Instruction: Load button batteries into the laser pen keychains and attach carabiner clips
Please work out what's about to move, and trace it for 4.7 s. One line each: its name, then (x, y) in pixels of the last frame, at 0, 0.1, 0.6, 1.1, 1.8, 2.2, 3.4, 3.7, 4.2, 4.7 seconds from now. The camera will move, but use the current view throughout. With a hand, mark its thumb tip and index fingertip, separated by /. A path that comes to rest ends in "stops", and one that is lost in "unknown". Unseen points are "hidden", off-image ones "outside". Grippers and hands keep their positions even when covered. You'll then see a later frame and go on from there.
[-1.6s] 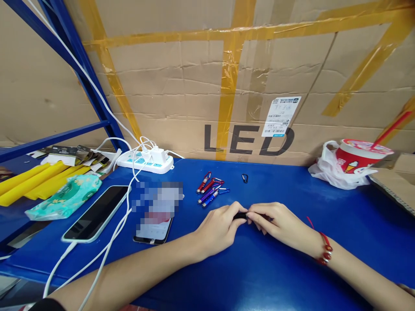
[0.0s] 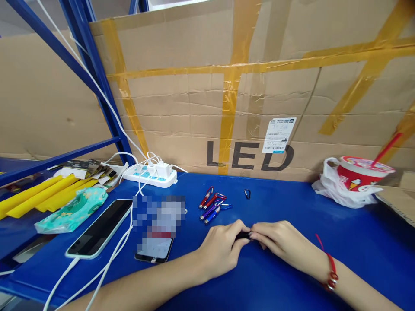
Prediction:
small laser pen end cap: hidden hidden hidden hidden hidden (252, 236) (252, 234) (251, 234) (249, 227) (255, 235)
left hand: (246, 240)/(252, 237) (247, 241)/(252, 237) (246, 240)/(252, 237) (245, 239)/(252, 235) (245, 238)/(251, 236) (248, 242)/(252, 243) (248, 238)/(251, 240) (247, 236)/(250, 239) (245, 231)/(247, 237) (249, 240)/(252, 247)
right hand: (250, 232)/(260, 248) (250, 233)/(259, 247) (250, 232)/(258, 247) (250, 232)/(259, 247) (249, 231)/(259, 247) (251, 233)/(259, 251) (251, 236)/(257, 243) (252, 235)/(255, 240) (252, 235)/(252, 230) (253, 232)/(257, 237)

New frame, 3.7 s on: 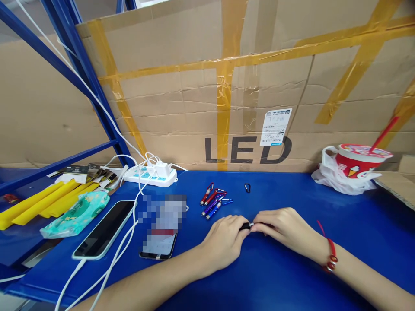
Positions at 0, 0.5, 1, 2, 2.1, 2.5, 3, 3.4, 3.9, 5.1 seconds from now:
black laser pen: (244, 226) (242, 222) (248, 229) (247, 224) (248, 223) (242, 216) (232, 213) (238, 221) (237, 222) (253, 253)
small laser pen end cap: (251, 225) (248, 219) (254, 226) (254, 221) (253, 220) (262, 204) (257, 216) hidden hidden hidden
silver button battery: hidden hidden hidden hidden hidden hidden (238, 198) (233, 201) (231, 204) hidden
left hand: (247, 228)/(251, 231) (245, 224)/(248, 229) (249, 232)/(252, 238) (249, 228)/(254, 232) (248, 225)/(252, 230) (245, 215)/(250, 220) (237, 210)/(240, 217) (244, 220)/(244, 227) (245, 222)/(243, 231) (261, 253)/(259, 260)
right hand: (251, 226)/(255, 232) (252, 226)/(252, 222) (253, 224)/(257, 228) (252, 218)/(256, 226) (253, 217)/(256, 224) (264, 200)/(264, 207) (255, 208)/(259, 213) (241, 208)/(233, 198) (238, 208)/(231, 201) (244, 218)/(238, 220)

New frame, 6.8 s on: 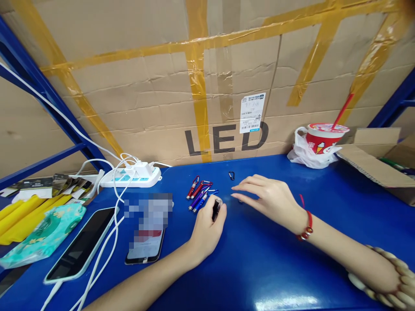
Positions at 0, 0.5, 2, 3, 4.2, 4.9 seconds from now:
black laser pen: (216, 209) (218, 208) (226, 210) (230, 218) (228, 212) (229, 218)
small laser pen end cap: (241, 201) hidden hidden (239, 216) (235, 211) (235, 216)
left hand: (225, 204)/(224, 214) (229, 214)/(225, 212) (228, 210)/(237, 206) (233, 219)/(236, 220) (228, 213)/(237, 216) (231, 221)/(237, 220)
right hand: (235, 197)/(233, 193) (238, 196)/(238, 199) (230, 203)/(238, 212) (236, 222)/(240, 215) (239, 206)/(236, 210) (234, 221)/(242, 223)

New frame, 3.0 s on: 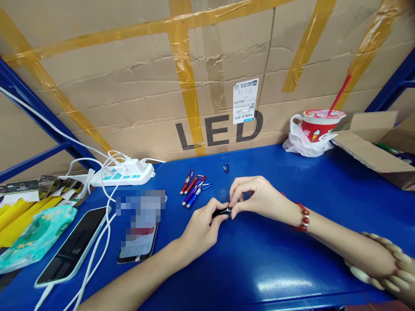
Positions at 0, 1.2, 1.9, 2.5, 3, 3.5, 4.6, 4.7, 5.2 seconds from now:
right hand: (226, 216)/(232, 209) (230, 200)/(228, 204) (225, 215)/(234, 216) (223, 206)/(229, 208) (230, 202)/(226, 203) (224, 211)/(230, 212) (228, 206)/(226, 203) (228, 207)/(228, 206) (226, 212)/(230, 212)

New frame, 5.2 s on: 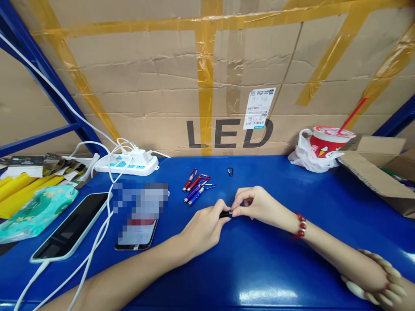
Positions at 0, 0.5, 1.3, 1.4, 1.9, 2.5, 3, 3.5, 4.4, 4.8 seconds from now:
black laser pen: (225, 214) (225, 213) (224, 206) (226, 208) (228, 211) (227, 217) (225, 210) (223, 205) stops
small laser pen end cap: (231, 213) (230, 209) (229, 204) (230, 206) (233, 211) (232, 217) (228, 209) (228, 203) stops
left hand: (226, 217)/(230, 215) (225, 215)/(233, 216) (223, 207)/(232, 208) (224, 208)/(233, 211) (224, 215)/(232, 215) (225, 220)/(230, 221) (224, 211)/(233, 215) (223, 209)/(230, 205) (223, 207)/(229, 209) (223, 207)/(230, 209)
right hand: (229, 213)/(232, 213) (229, 214)/(234, 218) (230, 203)/(229, 205) (229, 205)/(230, 206) (229, 214)/(238, 214) (231, 216)/(239, 229) (227, 205)/(235, 226) (229, 202)/(231, 202) (233, 200)/(226, 189) (233, 203)/(227, 190)

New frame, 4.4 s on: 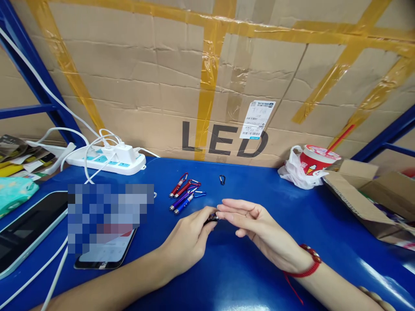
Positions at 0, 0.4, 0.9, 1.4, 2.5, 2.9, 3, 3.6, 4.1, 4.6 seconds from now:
right hand: (226, 215)/(219, 201) (226, 219)/(220, 202) (225, 219)/(221, 203) (234, 221)/(228, 207) (240, 221)/(241, 215) (249, 226)/(246, 218) (247, 225)/(248, 223) (226, 214)/(222, 216) (226, 221)/(222, 218) (226, 232)/(223, 229)

